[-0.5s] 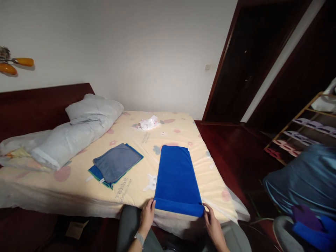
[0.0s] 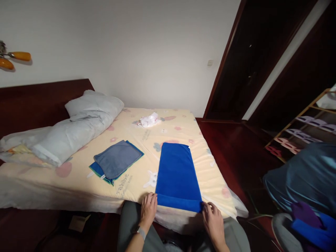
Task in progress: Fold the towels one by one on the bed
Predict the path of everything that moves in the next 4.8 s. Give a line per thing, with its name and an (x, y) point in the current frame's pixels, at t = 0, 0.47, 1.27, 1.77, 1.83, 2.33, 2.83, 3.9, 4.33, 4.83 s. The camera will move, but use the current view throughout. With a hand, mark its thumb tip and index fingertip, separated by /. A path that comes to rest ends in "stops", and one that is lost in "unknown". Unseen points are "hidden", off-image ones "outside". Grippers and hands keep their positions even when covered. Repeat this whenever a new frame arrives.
royal blue towel: (178, 176) (177, 176) (177, 178) (176, 178) (177, 178) (177, 173) (177, 176) (177, 181) (178, 181) (178, 184)
left hand: (156, 200)/(158, 195) (158, 204)/(164, 195) (154, 196)/(155, 193) (159, 207)/(166, 197) (159, 206)/(165, 196) (157, 189)/(156, 185) (156, 193)/(157, 188) (157, 191)/(157, 187) (155, 201)/(161, 189) (154, 201)/(159, 196)
right hand: (203, 210)/(200, 204) (201, 210)/(197, 199) (203, 205)/(203, 204) (201, 215)/(196, 201) (201, 213)/(197, 200) (201, 194)/(200, 193) (203, 198)/(202, 193) unknown

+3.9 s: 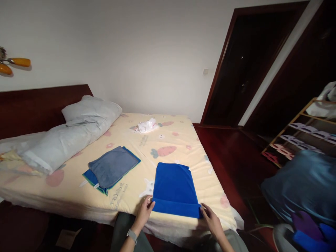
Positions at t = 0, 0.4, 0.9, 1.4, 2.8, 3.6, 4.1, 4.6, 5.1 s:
royal blue towel: (175, 190) (175, 190) (175, 193) (174, 188) (173, 193) (173, 191) (174, 201) (173, 200) (175, 193)
left hand: (154, 202)/(153, 196) (151, 213)/(157, 199) (150, 212)/(155, 206) (153, 200)/(154, 193) (150, 198)/(151, 199) (149, 205)/(157, 195) (151, 199)/(152, 195) (151, 200)/(152, 193) (154, 192)/(155, 188)

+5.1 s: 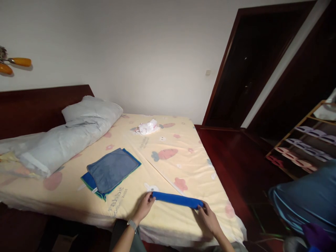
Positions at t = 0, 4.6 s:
left hand: (155, 198)/(155, 194) (106, 188)/(108, 188)

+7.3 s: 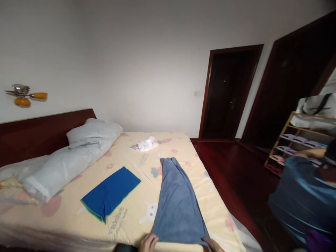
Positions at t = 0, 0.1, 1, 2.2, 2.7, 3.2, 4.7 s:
gray-blue towel with white lettering: (178, 203) (177, 206) (173, 190) hidden (179, 203) (179, 205) (178, 198)
left hand: (158, 237)/(160, 242) (157, 242)/(159, 247) (155, 128)/(151, 133) unknown

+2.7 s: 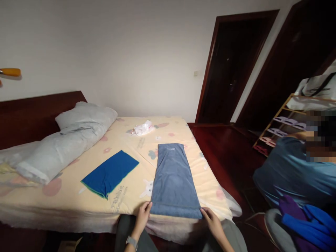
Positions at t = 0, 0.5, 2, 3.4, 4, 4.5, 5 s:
left hand: (152, 203)/(153, 208) (151, 206)/(153, 205) (152, 203)/(152, 201) (150, 210)/(155, 205) (148, 214)/(153, 206) (150, 202)/(152, 200) (150, 202)/(151, 200)
right hand: (201, 209)/(200, 213) (199, 210)/(199, 211) (200, 204)/(198, 204) (203, 211)/(203, 207) (204, 219)/(200, 206) (204, 208)/(201, 204) (202, 206)/(201, 211)

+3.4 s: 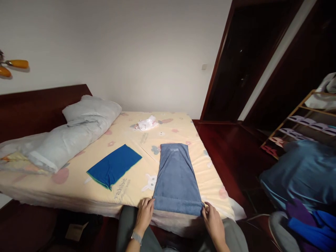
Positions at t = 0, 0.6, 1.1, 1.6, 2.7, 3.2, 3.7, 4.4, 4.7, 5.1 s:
gray-blue towel with white lettering: (177, 179) (177, 179) (176, 174) (176, 178) (177, 183) (177, 183) (177, 185) (176, 179) (177, 186) (177, 186)
left hand: (152, 203)/(156, 199) (150, 206)/(155, 199) (152, 196)/(153, 194) (152, 195)/(153, 193) unknown
right hand: (204, 208)/(204, 204) (205, 215)/(201, 202) (205, 205)/(202, 201) (203, 203)/(202, 208) (205, 208)/(204, 216) (204, 205)/(204, 209) (206, 211)/(204, 212) (204, 205)/(201, 202) (206, 209)/(205, 210) unknown

